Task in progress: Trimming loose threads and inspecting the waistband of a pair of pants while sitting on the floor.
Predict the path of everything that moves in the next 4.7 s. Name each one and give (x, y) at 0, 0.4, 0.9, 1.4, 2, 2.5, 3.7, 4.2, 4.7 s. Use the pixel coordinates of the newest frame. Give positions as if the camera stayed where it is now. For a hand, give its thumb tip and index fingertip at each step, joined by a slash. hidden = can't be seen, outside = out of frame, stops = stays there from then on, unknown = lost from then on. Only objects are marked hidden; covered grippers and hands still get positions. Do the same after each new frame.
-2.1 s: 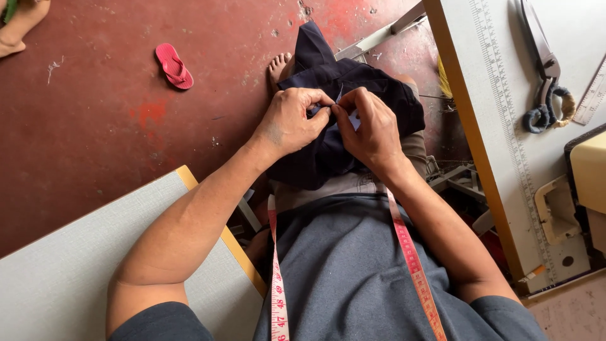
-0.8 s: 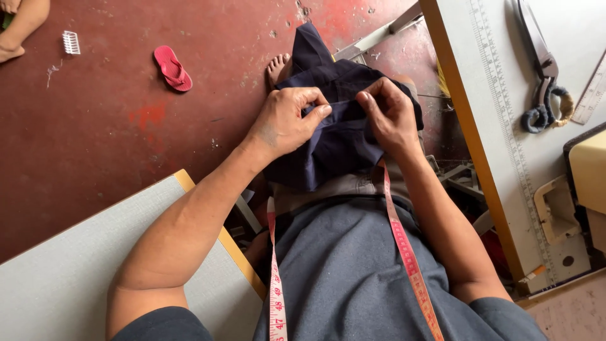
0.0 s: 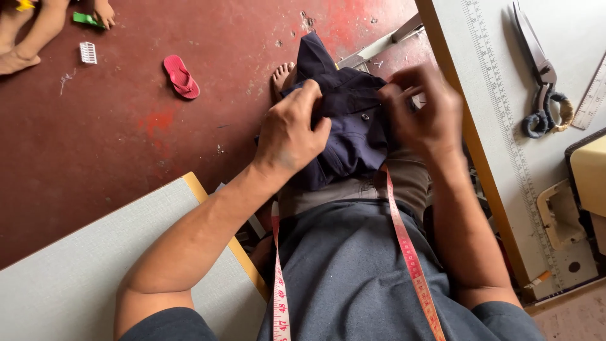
large tailor's scissors with wrapped handles: (546, 74) (543, 70) (389, 116) (364, 128) (360, 128) (357, 126) (542, 63) stops
left hand: (323, 119)/(320, 101) (321, 103)/(327, 97) (318, 92)/(329, 89) (322, 96)/(329, 92) (326, 97)/(331, 96) (325, 99)/(330, 94) (324, 98)/(322, 120) (330, 98)/(320, 123) (344, 110)/(325, 133)
right hand: (383, 82)/(388, 79) (526, 43)/(541, 38) (368, 118)/(375, 111) (351, 117)/(356, 122) (347, 120)/(350, 125) (347, 118)/(346, 127) (435, 61)/(444, 44) (355, 109)/(354, 110) (342, 137)/(344, 145)

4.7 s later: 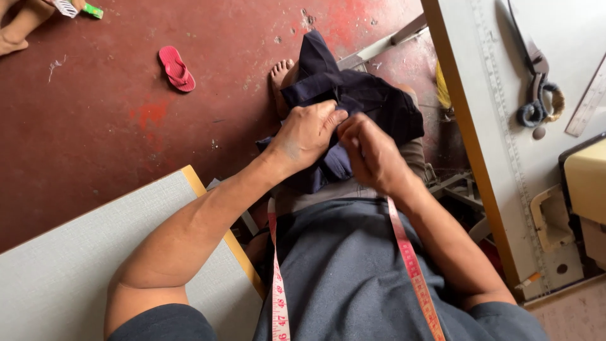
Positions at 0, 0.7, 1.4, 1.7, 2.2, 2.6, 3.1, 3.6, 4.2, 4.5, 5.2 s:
dark navy pants: (343, 114) (348, 118) (349, 118) (350, 118) (347, 118) (349, 117) (348, 119) (348, 120) (351, 119) stops
left hand: (346, 108)/(325, 131) (340, 103)/(324, 120) (349, 112)/(327, 121) (351, 117)/(331, 121) (345, 98)/(324, 108) (362, 137)/(356, 123) (335, 118)/(330, 120) (334, 117)/(336, 122) (341, 128)/(346, 126) (338, 123)/(344, 125) (337, 121)/(343, 125)
right hand: (343, 135)/(344, 144) (355, 118)/(352, 120) (357, 113)/(351, 122) (339, 128)/(342, 124) (354, 123)/(350, 125) (359, 114)/(345, 116) (361, 119)/(362, 107) (350, 126)/(354, 124) (355, 120)/(356, 122) (367, 123)/(369, 124) (369, 117)/(374, 121)

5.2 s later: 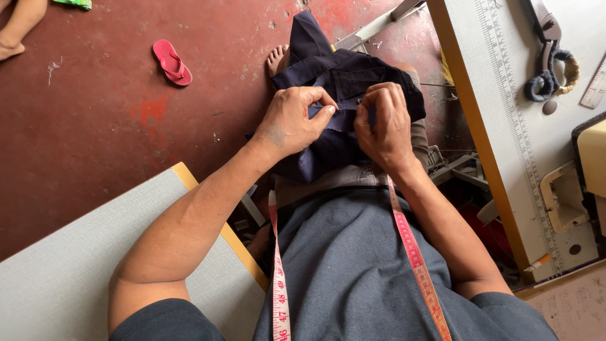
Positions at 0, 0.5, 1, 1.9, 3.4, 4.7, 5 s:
left hand: (326, 109)/(333, 113) (325, 110)/(332, 114) (322, 108)/(327, 111) (325, 111)/(330, 118) (344, 128)/(336, 85) (317, 86)/(320, 95) (315, 82)/(317, 92)
right hand: (359, 102)/(364, 106) (336, 108)/(345, 110) (346, 98)/(353, 101) (341, 100)/(348, 104) (349, 105)/(350, 112) (329, 96)/(333, 99) (329, 98)/(331, 97)

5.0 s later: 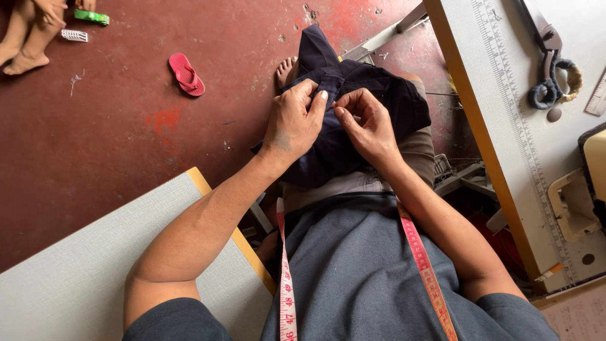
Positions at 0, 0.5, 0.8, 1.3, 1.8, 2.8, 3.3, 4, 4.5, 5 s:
dark navy pants: (339, 116) (339, 117) (338, 117) (339, 118) (339, 118) (338, 117) (344, 168) (333, 136) (351, 131) (289, 133)
left hand: (322, 93)/(324, 102) (327, 96)/(329, 104) (327, 98)/(329, 110) (324, 93)/(328, 105) (321, 96)/(321, 110) (325, 96)/(328, 107) (346, 121)/(351, 119) (320, 76)/(328, 68) (341, 66)/(344, 74) (263, 81)/(261, 72)
right hand: (335, 108)/(337, 107) (337, 108)/(339, 109) (340, 110)/(342, 110) (351, 105)/(351, 106) (337, 102)/(337, 104) (337, 105)/(340, 109) (365, 125)/(365, 125) (343, 78)/(349, 83) (368, 49)/(370, 53) (274, 75)/(276, 78)

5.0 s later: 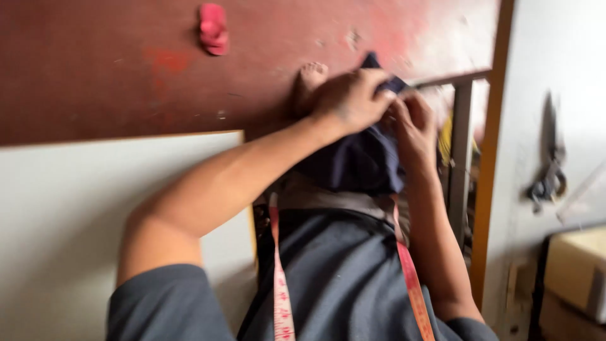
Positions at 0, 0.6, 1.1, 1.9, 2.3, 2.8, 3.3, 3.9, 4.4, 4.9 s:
dark navy pants: (365, 147) (412, 151) (418, 160) stops
large tailor's scissors with wrapped handles: (554, 159) (554, 159) (554, 159) (574, 217) (580, 210) (451, 170) (446, 165) (448, 164) (448, 168) (531, 207)
left hand: (387, 98)/(386, 90) (422, 110)/(408, 113) (428, 119)/(413, 122) (419, 114)/(422, 114) (419, 114)/(417, 116) (420, 120)/(417, 128) (421, 124)/(416, 135) (426, 127)/(420, 136) (423, 127)/(420, 137) (420, 123)/(412, 135)
right hand: (394, 100)/(392, 102) (426, 119)/(420, 124) (427, 139)/(429, 138) (559, 204)/(584, 207) (574, 203)/(583, 203) (423, 159)/(432, 159) (421, 154)/(423, 159) (424, 153)/(424, 160) (424, 156)/(427, 163) (520, 173)/(519, 178)

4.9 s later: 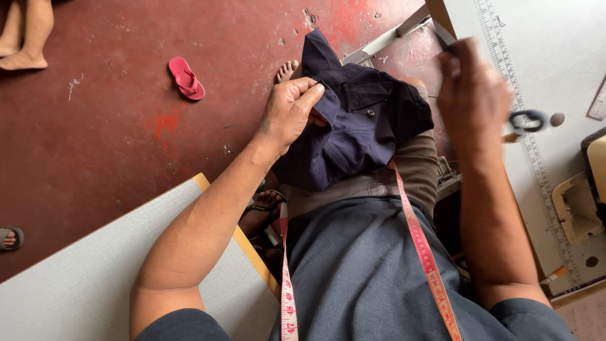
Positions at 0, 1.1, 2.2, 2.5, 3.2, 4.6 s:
large tailor's scissors with wrapped handles: (478, 81) (550, 50) stops
left hand: (318, 89)/(321, 104) (335, 108)/(333, 105) (335, 101)/(344, 89) (338, 114)/(338, 107) (332, 116)/(336, 111) (333, 117)/(335, 116)
right hand: (449, 50)/(452, 55) (347, 103)/(350, 103) (352, 107)/(348, 106) (350, 105)/(345, 108) (343, 104)/(344, 104) (343, 109)/(344, 114)

